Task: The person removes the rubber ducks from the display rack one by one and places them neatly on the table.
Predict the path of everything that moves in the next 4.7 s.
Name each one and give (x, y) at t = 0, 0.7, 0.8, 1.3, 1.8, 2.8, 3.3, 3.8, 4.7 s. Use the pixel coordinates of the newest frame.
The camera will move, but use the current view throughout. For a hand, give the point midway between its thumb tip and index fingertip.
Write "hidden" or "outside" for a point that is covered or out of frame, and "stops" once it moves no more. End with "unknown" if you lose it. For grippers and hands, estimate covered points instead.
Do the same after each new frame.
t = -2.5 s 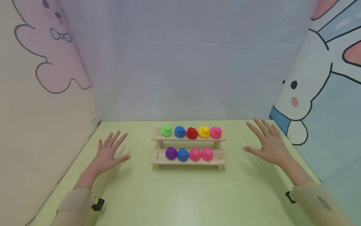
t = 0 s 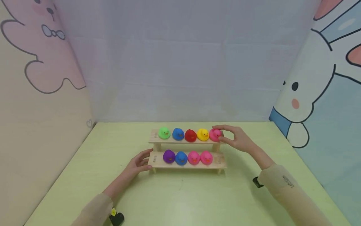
pink rubber duck: (215, 135) (216, 134) (216, 134) (221, 133) (220, 135) (225, 126) (229, 130) (229, 133) (230, 138)
right hand: (215, 134) (216, 133) (216, 133) (220, 130) (219, 133) (224, 125) (229, 129) (229, 133) (229, 137)

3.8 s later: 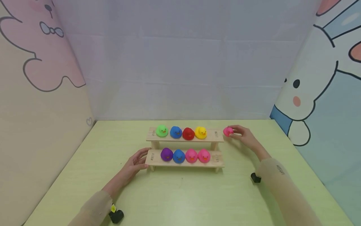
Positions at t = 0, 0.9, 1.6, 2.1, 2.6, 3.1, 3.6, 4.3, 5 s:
right hand: (228, 131) (228, 135) (228, 135) (228, 135) (228, 135) (228, 135) (228, 135) (224, 116) (209, 117)

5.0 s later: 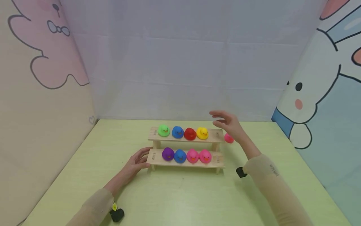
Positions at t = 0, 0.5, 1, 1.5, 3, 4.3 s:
yellow rubber duck: (202, 133) (202, 133) (202, 133) (202, 133) (202, 133) (218, 123)
right hand: (211, 117) (204, 126) (201, 132) (202, 133) (202, 132) (219, 122)

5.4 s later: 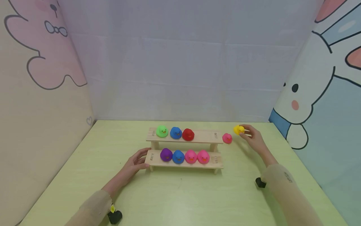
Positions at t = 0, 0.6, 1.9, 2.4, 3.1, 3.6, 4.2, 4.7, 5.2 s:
yellow rubber duck: (239, 130) (240, 138) stops
right hand: (239, 129) (241, 136) stops

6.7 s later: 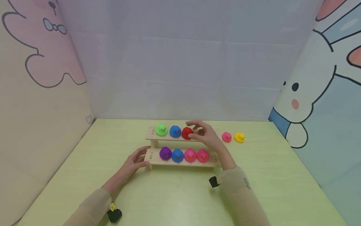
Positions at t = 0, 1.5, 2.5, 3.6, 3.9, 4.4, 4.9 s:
red rubber duck: (187, 133) (187, 133) (187, 133) (222, 122) (240, 120) (252, 123) (254, 132)
right hand: (187, 130) (187, 132) (186, 132) (222, 121) (240, 119) (253, 121) (256, 130)

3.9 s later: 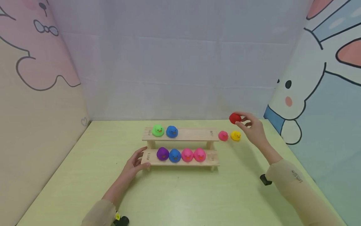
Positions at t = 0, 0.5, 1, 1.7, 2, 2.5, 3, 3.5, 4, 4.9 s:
red rubber duck: (235, 118) (247, 121) (250, 130) (249, 135) stops
right hand: (235, 117) (248, 119) (251, 128) (251, 133) (250, 133) (250, 134) (250, 131) (247, 121) (238, 109) (199, 109)

